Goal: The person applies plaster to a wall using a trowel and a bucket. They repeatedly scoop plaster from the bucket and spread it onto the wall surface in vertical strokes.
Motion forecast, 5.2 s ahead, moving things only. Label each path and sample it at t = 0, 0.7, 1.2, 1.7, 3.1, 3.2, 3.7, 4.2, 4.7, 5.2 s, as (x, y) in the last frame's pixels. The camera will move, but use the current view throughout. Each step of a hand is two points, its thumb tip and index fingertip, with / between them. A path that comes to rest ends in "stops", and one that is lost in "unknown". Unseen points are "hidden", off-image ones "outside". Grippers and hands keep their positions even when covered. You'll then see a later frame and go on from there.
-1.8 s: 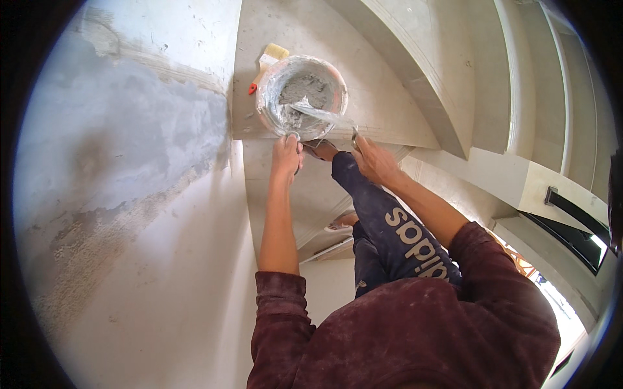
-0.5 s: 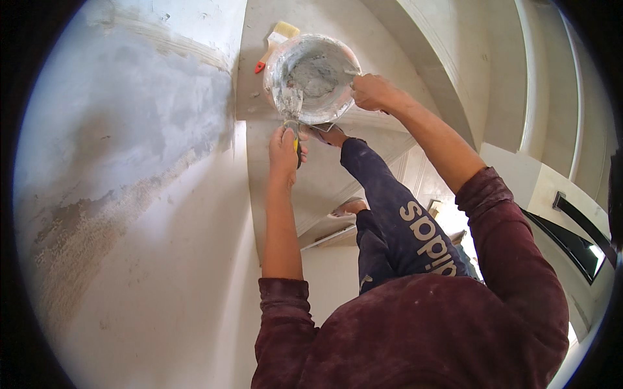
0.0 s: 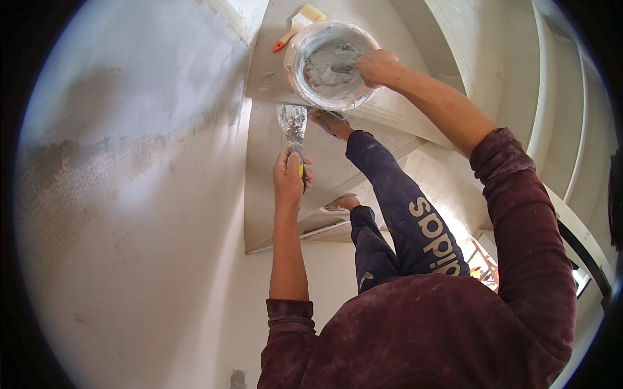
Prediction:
putty knife with yellow and black handle: (294, 138) (298, 131) (291, 131) (300, 115) (350, 157) (350, 157) (344, 163) (302, 178) (279, 369) outside
pointed trowel with wooden handle: (347, 67) (356, 71) (354, 77) (347, 75) (390, 86) (391, 86) (404, 86) (354, 66) (322, 66) (368, 159)
left hand: (295, 153)/(303, 153) (299, 148)/(307, 148) (290, 147)/(300, 148) (302, 130)/(310, 129) (341, 186)/(346, 186) (342, 187)/(345, 188) (333, 198)/(342, 204) (310, 211)/(323, 205) (306, 372)/(302, 353) (263, 387)/outside
right hand: (372, 75)/(372, 75) (374, 81)/(380, 80) (369, 84)/(379, 88) (369, 81)/(375, 80) (423, 120)/(419, 104) (425, 119)/(421, 103) (433, 105)/(431, 90) (401, 97)/(392, 87) (336, 69)/(343, 72) (213, 383)/outside

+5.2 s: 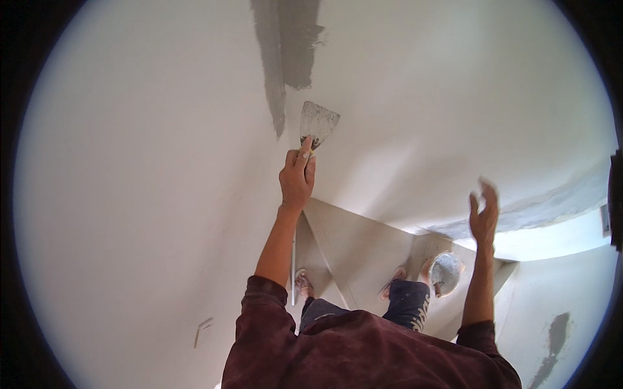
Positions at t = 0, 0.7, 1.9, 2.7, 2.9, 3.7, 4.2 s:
putty knife with yellow and black handle: (314, 131) (303, 120) (302, 117) (305, 151) (304, 112) (302, 158) (305, 126)
left hand: (310, 158)/(309, 138) (305, 143)/(298, 126) (302, 141)/(298, 121) (303, 168)/(300, 150) (305, 136)/(298, 115) (304, 172)/(299, 155) (309, 144)/(301, 126)
right hand: (472, 198)/(479, 184) (499, 79)/(516, 55) (479, 64)/(491, 41) (472, 59)/(482, 37) (469, 59)/(480, 36) (472, 58)/(482, 37) (467, 59)/(477, 35)

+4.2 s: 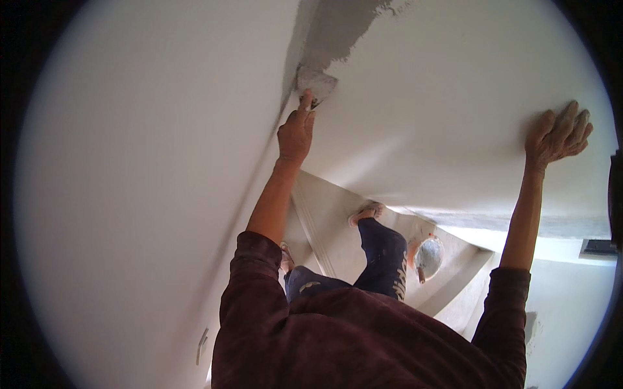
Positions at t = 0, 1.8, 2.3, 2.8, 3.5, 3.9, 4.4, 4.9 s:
putty knife with yellow and black handle: (312, 92) (302, 127) (334, 49) (314, 95) (336, 84) (311, 129) (315, 81) (296, 141)
left hand: (314, 116)/(308, 93) (300, 145)/(296, 128) (328, 83)/(321, 47) (312, 117)/(307, 91) (332, 110)/(325, 81) (307, 153)/(303, 127) (315, 108)/(308, 79) (295, 160)/(293, 140)

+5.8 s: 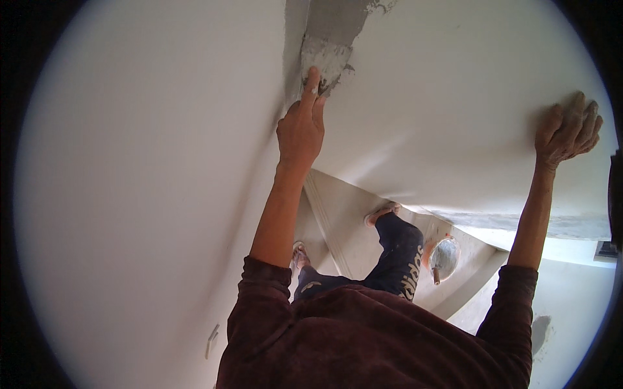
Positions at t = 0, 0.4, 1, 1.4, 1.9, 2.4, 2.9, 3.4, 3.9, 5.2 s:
putty knife with yellow and black handle: (321, 73) (307, 127) outside hidden outside (317, 94) hidden hidden hidden outside
left hand: (321, 100)/(313, 71) (308, 147)/(301, 127) outside unknown
right hand: (559, 104)/(576, 90) (557, 100)/(574, 88) (546, 103)/(563, 88) (552, 110)/(570, 97) (554, 118)/(570, 105) (550, 112)/(567, 96) (530, 92)/(543, 74) (550, 107)/(566, 90) (549, 110)/(564, 92) (540, 111)/(555, 95)

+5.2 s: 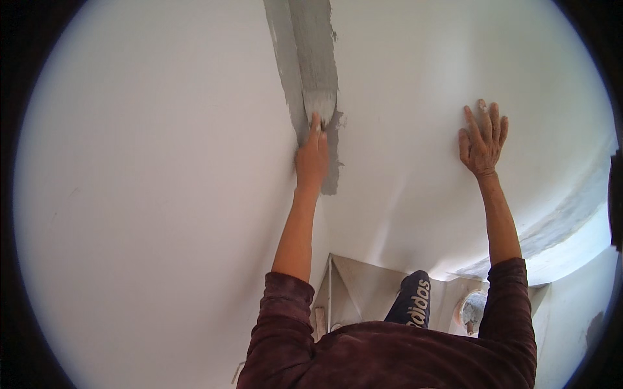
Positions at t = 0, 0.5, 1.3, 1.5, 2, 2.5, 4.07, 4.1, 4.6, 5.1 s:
putty knife with yellow and black handle: (319, 112) outside (316, 110) (321, 136) (326, 180) (335, 253) (298, 42) (297, 41) (289, 47) (293, 26)
left hand: (325, 135)/(316, 114) outside (319, 133)/(315, 114) (324, 159)/(320, 138) (327, 198)/(321, 181) (336, 262)/(333, 253) (106, 105)/(79, 90) (105, 106)/(78, 91) (95, 107)/(69, 89) (103, 96)/(77, 75)
right hand: (466, 129)/(465, 107) (466, 128)/(467, 107) (468, 128)/(469, 109) (467, 130)/(470, 109) (456, 117)/(460, 98) (455, 119)/(450, 106) (308, 66)/(307, 43) (306, 65)/(306, 41) (297, 74)/(295, 51) (305, 52)/(299, 29)

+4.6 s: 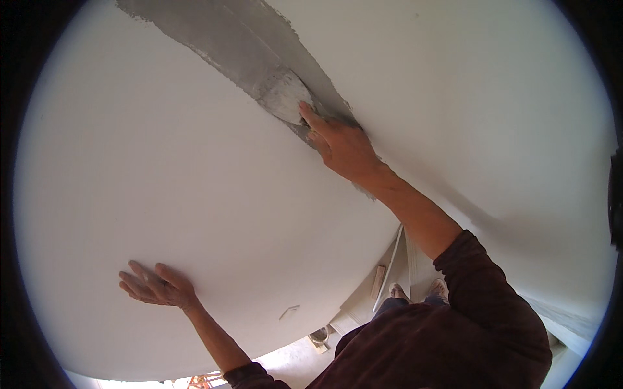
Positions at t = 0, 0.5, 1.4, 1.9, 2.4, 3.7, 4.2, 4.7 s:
putty knife with yellow and black handle: (295, 105) (282, 91) (326, 118) (375, 182) (390, 229) (322, 112) (312, 107) (299, 95)
right hand: (313, 139)/(304, 109) (308, 125)/(291, 93) (338, 135)/(325, 111) (385, 202)/(377, 183) (404, 243)/(397, 227) (351, 144)/(334, 118) (331, 146)/(320, 114) (326, 137)/(312, 105)

